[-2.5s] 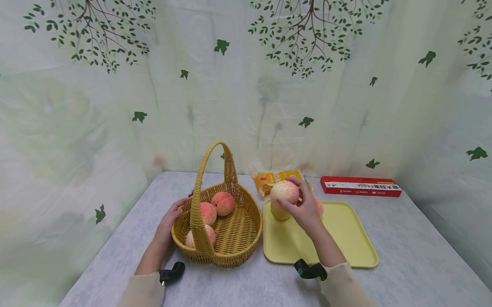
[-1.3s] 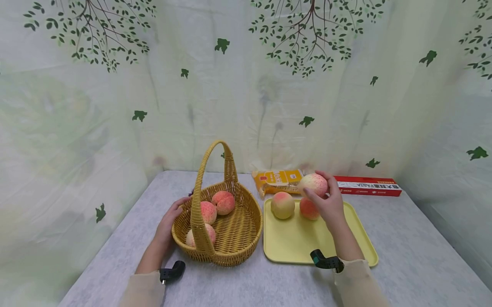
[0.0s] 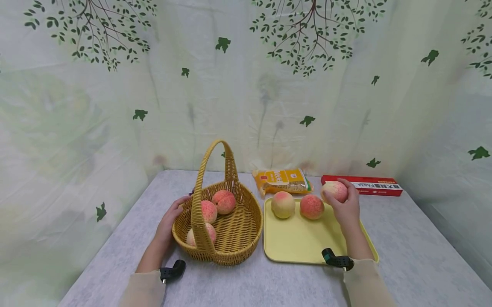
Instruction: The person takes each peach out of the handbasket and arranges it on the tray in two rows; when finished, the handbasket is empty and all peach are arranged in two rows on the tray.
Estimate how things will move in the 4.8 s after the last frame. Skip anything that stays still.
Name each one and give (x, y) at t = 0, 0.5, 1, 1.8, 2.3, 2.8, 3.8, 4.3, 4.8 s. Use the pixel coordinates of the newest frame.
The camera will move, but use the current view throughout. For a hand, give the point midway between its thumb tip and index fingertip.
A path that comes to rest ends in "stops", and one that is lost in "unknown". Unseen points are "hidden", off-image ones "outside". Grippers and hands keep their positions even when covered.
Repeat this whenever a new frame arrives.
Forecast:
pink and yellow peach: (334, 193) (335, 199) (336, 202) (339, 206) stops
right hand: (326, 185) (327, 191) (326, 196) (328, 201) (330, 200) (337, 194) (324, 178) (305, 178) (283, 184)

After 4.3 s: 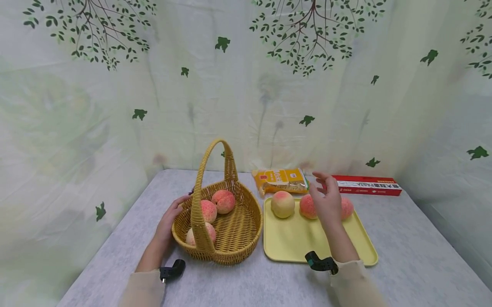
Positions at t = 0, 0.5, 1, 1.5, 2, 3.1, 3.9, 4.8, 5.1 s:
right hand: (305, 178) (283, 184) (258, 193) (236, 209) (223, 215) (207, 223) (199, 229) (197, 234) (198, 234)

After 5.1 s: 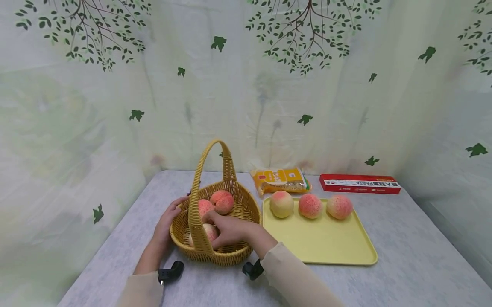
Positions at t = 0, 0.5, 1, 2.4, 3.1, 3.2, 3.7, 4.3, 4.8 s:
pink and yellow peach: (203, 235) (207, 236) (211, 234) (221, 220) (233, 214) (235, 213) (248, 209) (265, 209) (274, 211)
right hand: (196, 235) (197, 237) (204, 236) (207, 217) (222, 208) (225, 206) (238, 200) (258, 203) (265, 208)

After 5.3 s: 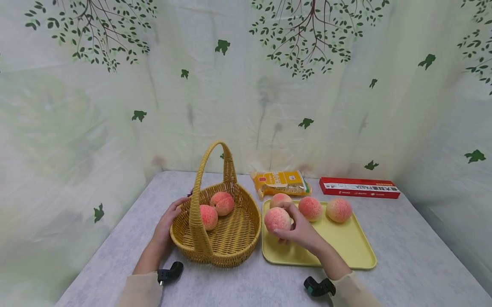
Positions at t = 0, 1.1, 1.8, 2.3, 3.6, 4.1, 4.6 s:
pink and yellow peach: (278, 222) (280, 233) stops
right hand: (268, 218) (269, 228) (274, 228) (274, 229) (279, 216) (277, 208) (258, 210)

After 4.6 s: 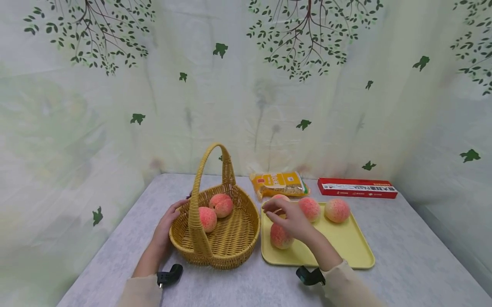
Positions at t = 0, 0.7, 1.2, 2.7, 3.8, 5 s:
pink and yellow peach: (205, 219) (205, 219) (205, 219) (205, 219) (205, 219) (205, 232)
right hand: (257, 211) (239, 212) (224, 214) (208, 217) (198, 220) (195, 231)

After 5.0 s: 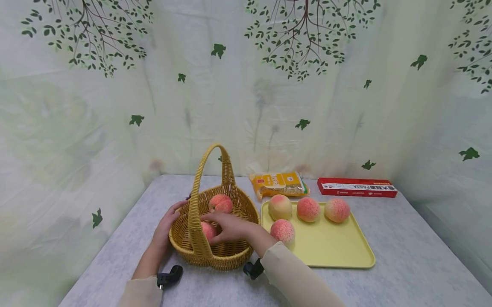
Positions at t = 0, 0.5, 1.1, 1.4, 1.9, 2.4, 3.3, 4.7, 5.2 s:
pink and yellow peach: (204, 233) (206, 236) (208, 236) (209, 231) (213, 231) (219, 229) (242, 215) (292, 209) (299, 216)
right hand: (195, 232) (195, 235) (196, 236) (199, 231) (204, 229) (208, 228) (230, 214) (282, 205) (290, 212)

